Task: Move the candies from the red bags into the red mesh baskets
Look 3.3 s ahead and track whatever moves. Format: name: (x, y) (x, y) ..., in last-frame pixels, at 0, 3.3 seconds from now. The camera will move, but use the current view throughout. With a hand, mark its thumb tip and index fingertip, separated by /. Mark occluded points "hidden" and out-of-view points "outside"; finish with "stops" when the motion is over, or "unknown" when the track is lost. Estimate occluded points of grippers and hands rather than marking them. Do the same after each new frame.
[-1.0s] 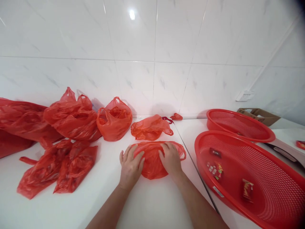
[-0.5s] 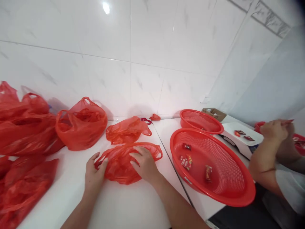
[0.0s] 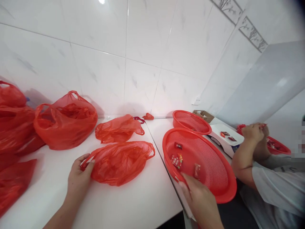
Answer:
large red mesh basket: (199, 163) (185, 170)
right hand: (181, 183)/(181, 172) (181, 165)/(180, 164)

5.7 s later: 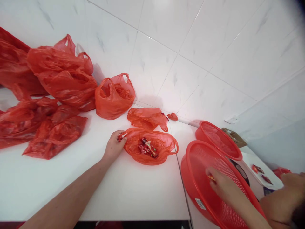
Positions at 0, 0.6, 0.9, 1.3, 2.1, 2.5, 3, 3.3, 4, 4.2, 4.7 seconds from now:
red plastic bag: (149, 146) (147, 146) (147, 147) (149, 148) (150, 147) (150, 147) (145, 143) (145, 146) stops
red and gold candy packet: (211, 177) (159, 156) (148, 147) hidden hidden hidden hidden hidden hidden hidden hidden
left hand: (125, 138)/(125, 133) (126, 137)/(125, 133) (126, 137)/(126, 133) (127, 138)/(126, 132) (127, 137)/(126, 133) (127, 137)/(125, 132) (130, 136)/(134, 131) (127, 133)/(130, 128) (122, 132)/(127, 127) (112, 130)/(124, 127) (122, 137)/(123, 132)
right hand: (211, 179)/(208, 178) (160, 158)/(155, 156) (161, 151)/(158, 143) (162, 163)/(160, 154) (176, 177)/(176, 172) (172, 160)/(176, 154) (162, 142)/(159, 139) (163, 146)/(160, 141) (172, 143)/(167, 139) (171, 143)/(166, 141) (168, 144)/(164, 143)

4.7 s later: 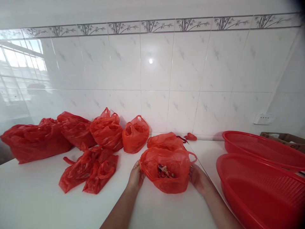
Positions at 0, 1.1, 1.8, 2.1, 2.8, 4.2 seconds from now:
red plastic bag: (166, 169) (166, 170) (167, 170) (166, 169) (167, 168) (168, 184)
left hand: (146, 164)/(146, 160) (148, 163)/(146, 164) (147, 161)/(148, 162) (146, 161)/(149, 161) (139, 158)/(146, 155) (152, 168)/(155, 163)

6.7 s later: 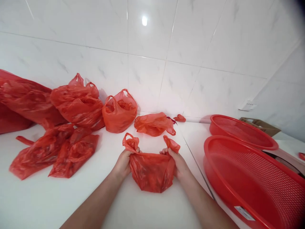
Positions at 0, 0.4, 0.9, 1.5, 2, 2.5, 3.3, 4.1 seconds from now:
red plastic bag: (152, 170) (153, 180) (154, 185) (160, 178) stops
left hand: (138, 151)/(136, 153) (139, 145)/(137, 154) (148, 151)/(146, 148) (157, 166)/(159, 151) (153, 158)/(154, 158) (150, 155)/(149, 159) (150, 157)/(150, 160) (149, 159)/(152, 160)
right hand: (169, 148)/(169, 151) (168, 149)/(166, 167) (158, 157)/(147, 152) (160, 151)/(162, 160) (162, 152)/(161, 156) (167, 148)/(162, 159) (158, 162)/(158, 151) (158, 160)/(157, 153)

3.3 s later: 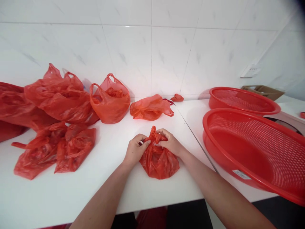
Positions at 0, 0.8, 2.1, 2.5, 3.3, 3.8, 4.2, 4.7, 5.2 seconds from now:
red plastic bag: (159, 159) (159, 159) (162, 136) (155, 148) (69, 130) (61, 127) stops
red plastic bag: (152, 107) (152, 107) (152, 107) (152, 107) (152, 107) (152, 107) (150, 108) (150, 114) (162, 112)
left hand: (149, 141)/(149, 143) (148, 143)/(151, 143) (131, 133)/(130, 131) (153, 152)/(148, 132) (97, 132)/(77, 125) (145, 127)/(146, 121) (146, 126)/(146, 123) (143, 126)/(140, 122) (148, 128)/(147, 116)
right hand: (157, 144)/(156, 134) (157, 142)/(155, 137) (180, 123)/(182, 121) (158, 141)/(153, 136) (159, 134)/(157, 133) (152, 127)/(151, 119) (152, 122)/(152, 113) (158, 120)/(158, 118) (172, 117)/(172, 116)

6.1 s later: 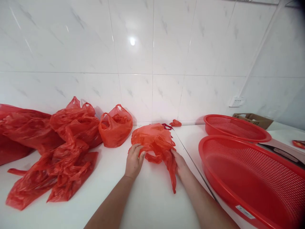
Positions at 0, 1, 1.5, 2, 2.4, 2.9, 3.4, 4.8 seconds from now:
red plastic bag: (158, 146) (158, 149) (167, 160) (171, 152) (155, 165) (154, 153) (150, 160) (155, 167)
left hand: (143, 151)/(143, 146) (132, 150)/(133, 149) (144, 155)/(141, 151) unknown
right hand: (169, 148)/(166, 150) (180, 144)/(176, 145) unknown

